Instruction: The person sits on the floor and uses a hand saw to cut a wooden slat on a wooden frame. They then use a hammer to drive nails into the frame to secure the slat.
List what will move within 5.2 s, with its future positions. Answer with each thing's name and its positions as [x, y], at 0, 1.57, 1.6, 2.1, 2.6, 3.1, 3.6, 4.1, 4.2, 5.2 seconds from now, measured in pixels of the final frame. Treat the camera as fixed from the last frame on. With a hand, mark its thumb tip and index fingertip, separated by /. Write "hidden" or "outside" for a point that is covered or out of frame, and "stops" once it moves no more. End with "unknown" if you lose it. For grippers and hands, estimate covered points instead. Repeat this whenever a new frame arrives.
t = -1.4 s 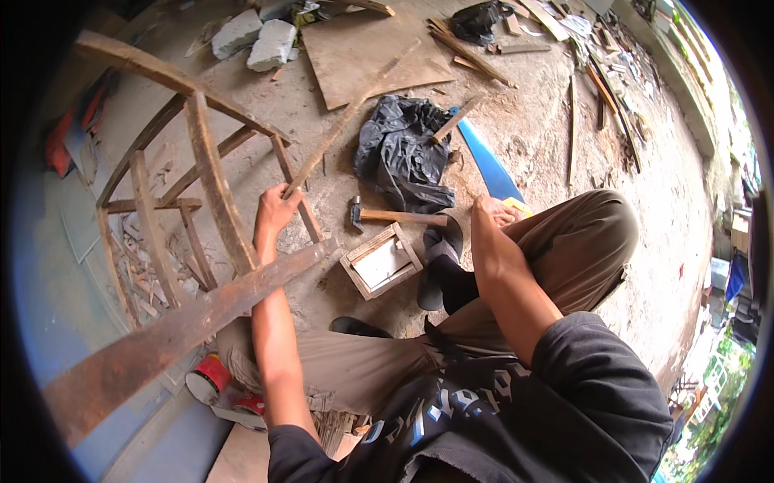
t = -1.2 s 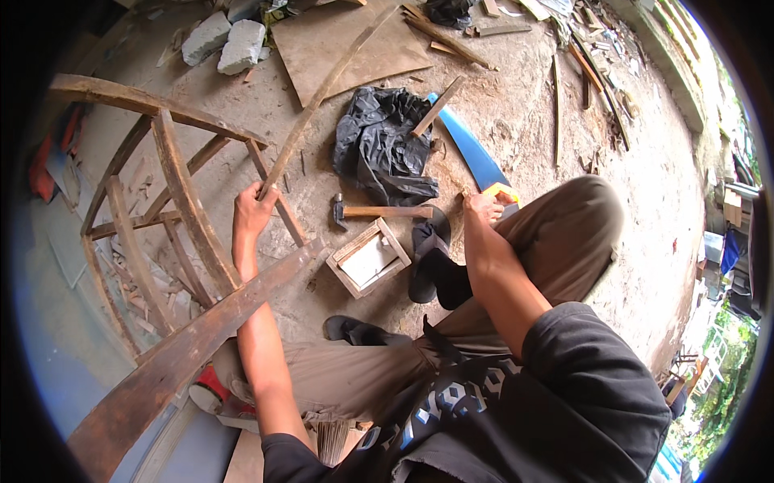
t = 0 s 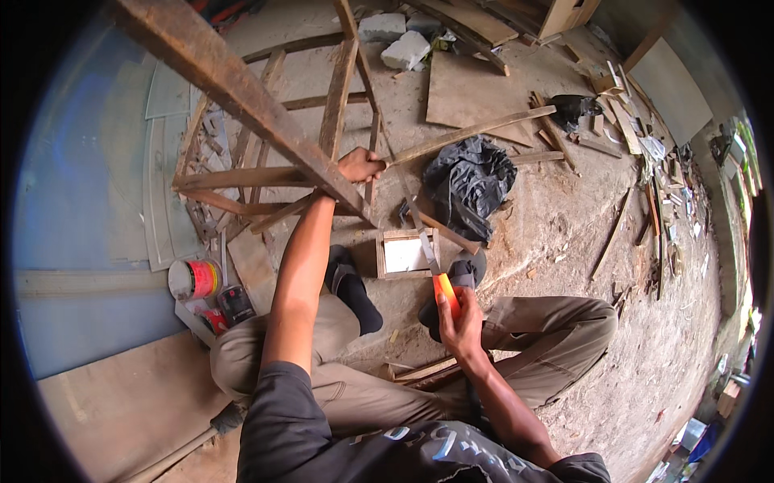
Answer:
long wooden slat: [397, 159] [380, 164] [377, 164] [316, 204] [186, 341] [206, 329] [232, 350] [421, 239] [437, 236] [443, 233]
hand saw with orange handle: [426, 242] [469, 234] [472, 235] [482, 248] [473, 241] [568, 277] [568, 308] [512, 301] [496, 300] [484, 300]
left hand: [384, 166]/[379, 174] [374, 177]/[363, 184] [373, 179]/[362, 184] [313, 221]/[306, 225] [185, 356]/[182, 363] [209, 342]/[200, 354] [236, 372]/[227, 354] [417, 249]/[411, 235] [428, 249]/[423, 236] [423, 252]/[423, 237]
right hand: [443, 294]/[452, 292] [479, 299]/[484, 298] [483, 300]/[488, 298] [495, 305]/[495, 307] [487, 308]/[485, 303] [556, 339]/[554, 333] [552, 374]/[550, 361] [515, 362]/[517, 349] [497, 352]/[504, 341] [478, 337]/[489, 328]

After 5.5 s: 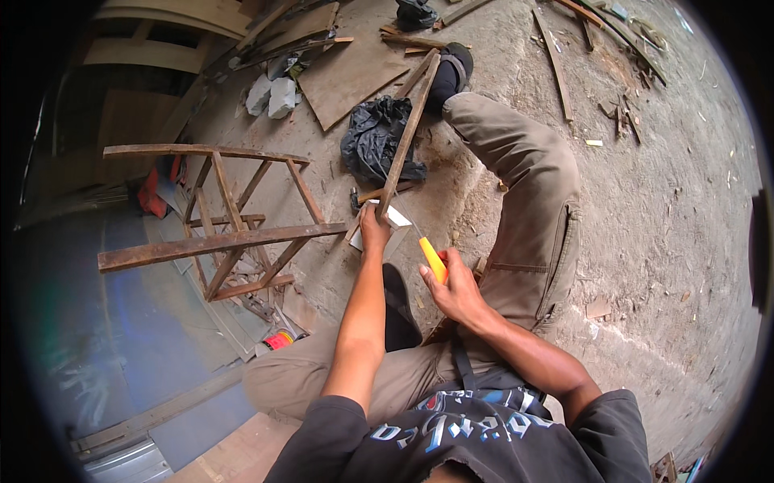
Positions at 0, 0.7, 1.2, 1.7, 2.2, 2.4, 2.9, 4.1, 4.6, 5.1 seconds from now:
long wooden slat: [389, 191] [394, 188] [388, 199] [395, 194] [398, 192] [400, 191] stops
hand saw with orange handle: [417, 231] [419, 225] [405, 234] [409, 235] [406, 235] [405, 238] [404, 240] [409, 247] [409, 250] [404, 238]
left hand: [386, 215]/[378, 206] [390, 206]/[383, 199] [389, 213]/[380, 203] [398, 204]/[388, 198] [397, 203]/[385, 199] [403, 202]/[389, 195] stops
right hand: [424, 269]/[440, 258] [431, 262]/[445, 255] [430, 267]/[443, 261] [434, 267]/[445, 259] [431, 270]/[439, 257] [430, 274]/[437, 261] [428, 275]/[438, 263] [431, 279]/[441, 269] [434, 281]/[440, 271] [428, 273]/[436, 263]

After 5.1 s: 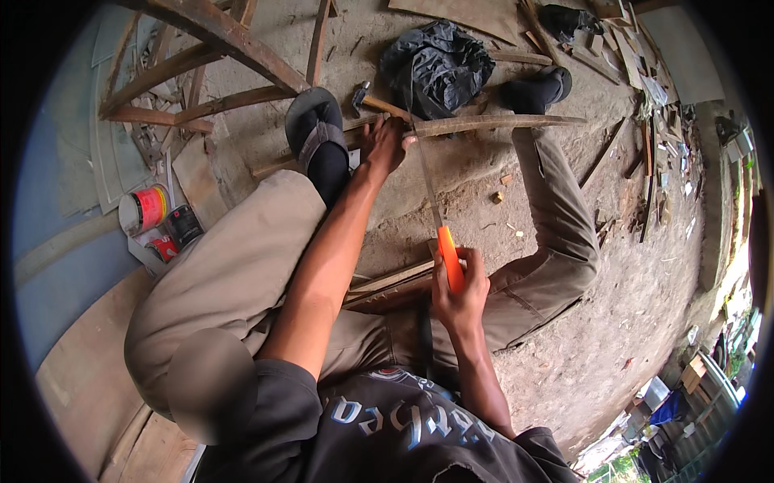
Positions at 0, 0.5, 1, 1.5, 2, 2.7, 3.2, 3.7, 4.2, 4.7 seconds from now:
hand saw with orange handle: [434, 203] [438, 218] [429, 180] [437, 204] [438, 199] [435, 187] [427, 166] [428, 151] [423, 144] [436, 205]
right hand: [441, 258]/[455, 253] [448, 271]/[460, 266] [432, 239]/[451, 222] [443, 259]/[451, 270] [447, 255]/[456, 269] [441, 245]/[449, 257] [433, 220]/[443, 235] [433, 202]/[440, 216] [431, 196]/[436, 207] [441, 261]/[447, 275]

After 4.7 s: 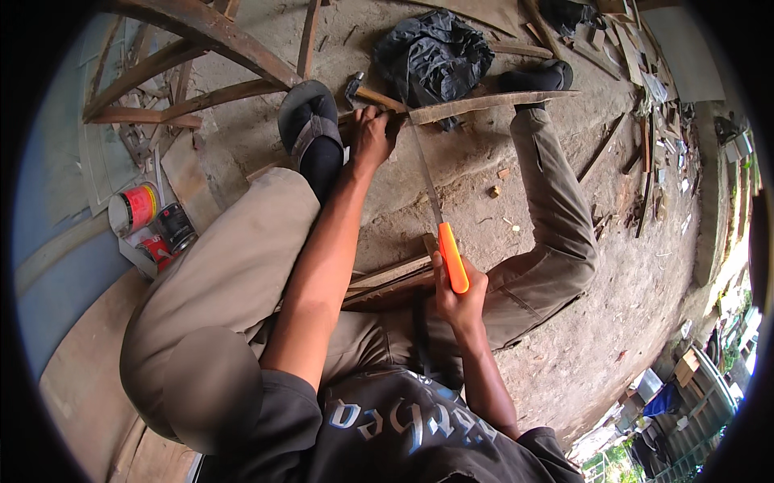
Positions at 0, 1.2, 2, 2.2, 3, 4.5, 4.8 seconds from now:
long wooden slat: [414, 117] [414, 135] [416, 139] [416, 136] [414, 136] [415, 137] [416, 143]
hand saw with orange handle: [434, 202] [446, 196] [451, 204] [438, 184] [457, 222] [441, 215] [450, 216]
left hand: [403, 121]/[396, 112] [393, 113]/[390, 125] [390, 122]/[388, 129] [390, 116]/[389, 127] [387, 121]/[385, 127] [394, 123]/[391, 130] [393, 125]/[388, 133]
right hand: [439, 259]/[445, 273] [457, 253]/[470, 270] [466, 265]/[475, 282] [455, 247]/[464, 262] [472, 279]/[476, 285] [434, 282]/[448, 298] [461, 285]/[467, 296]

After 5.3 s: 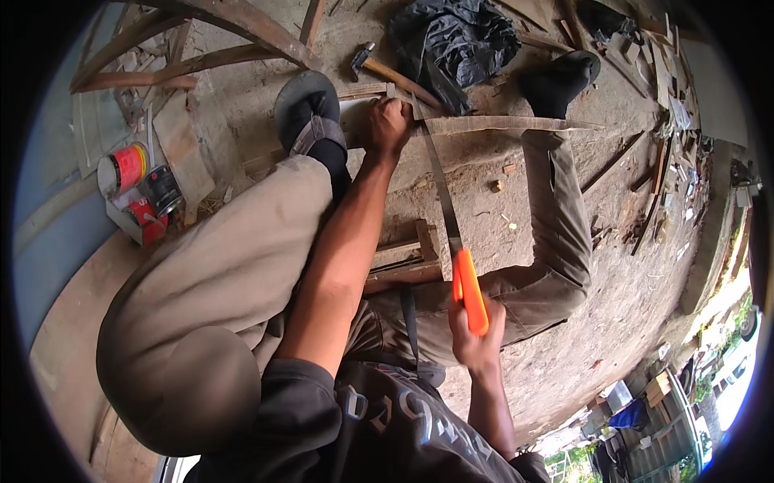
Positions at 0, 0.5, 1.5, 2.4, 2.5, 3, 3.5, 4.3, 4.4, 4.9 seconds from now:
long wooden slat: [427, 127] [424, 128] [412, 108] [425, 119] [420, 122] [425, 128] [430, 115] [423, 130] [426, 130] [428, 120]
hand saw with orange handle: [451, 223] [436, 187] [436, 225] [437, 239] [430, 240] [431, 233] [431, 225] [434, 244] [433, 244] [439, 227]
left hand: [405, 106]/[399, 112] [401, 110]/[396, 116] [395, 97]/[387, 92] [404, 125]/[412, 115] [398, 123]/[408, 116] [411, 104]/[407, 105] [416, 92]/[418, 90] [417, 103]/[415, 100] [420, 100]/[417, 94] [418, 98]/[409, 102]
right hand: [454, 299]/[455, 309] [433, 267]/[440, 280] [425, 294]/[436, 288] [431, 285]/[436, 288] [425, 288]/[431, 292] [418, 296]/[418, 311] [415, 301]/[414, 315] [420, 313]/[421, 328] [413, 315]/[414, 328] [428, 296]/[426, 298]

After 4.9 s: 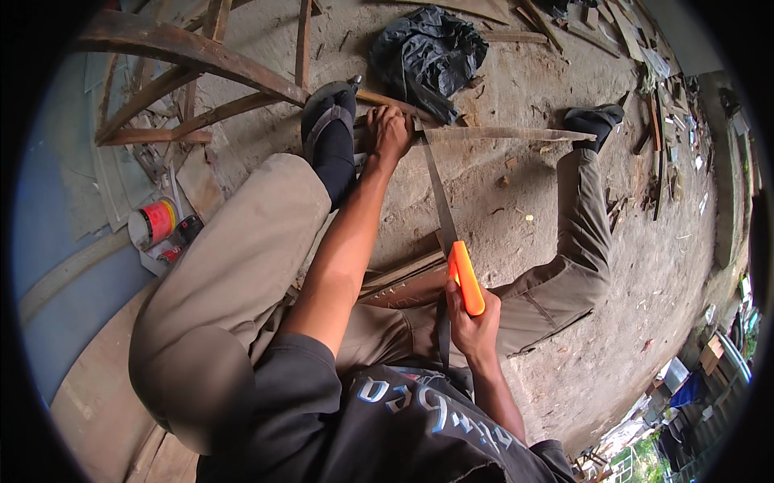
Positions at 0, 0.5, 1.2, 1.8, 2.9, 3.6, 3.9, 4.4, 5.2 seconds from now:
hand saw with orange handle: [446, 220] [438, 199] [429, 172] [433, 180] [443, 237] [432, 182] [438, 163] [441, 154] [436, 184]
left hand: [410, 117]/[404, 123] [404, 131]/[401, 128] [398, 127]/[395, 122] [410, 127]/[404, 119] [401, 124]/[399, 123] [409, 128]/[406, 122] [415, 125]/[409, 122] [416, 130]/[415, 118] [399, 124]/[393, 113]
right hand: [449, 286]/[449, 289] [433, 278]/[433, 279] [430, 236]/[431, 239] [424, 240]/[435, 258] [442, 313]/[443, 313] [427, 247]/[433, 256] [437, 219]/[441, 233] [437, 205]/[441, 221] [446, 246]/[447, 258]

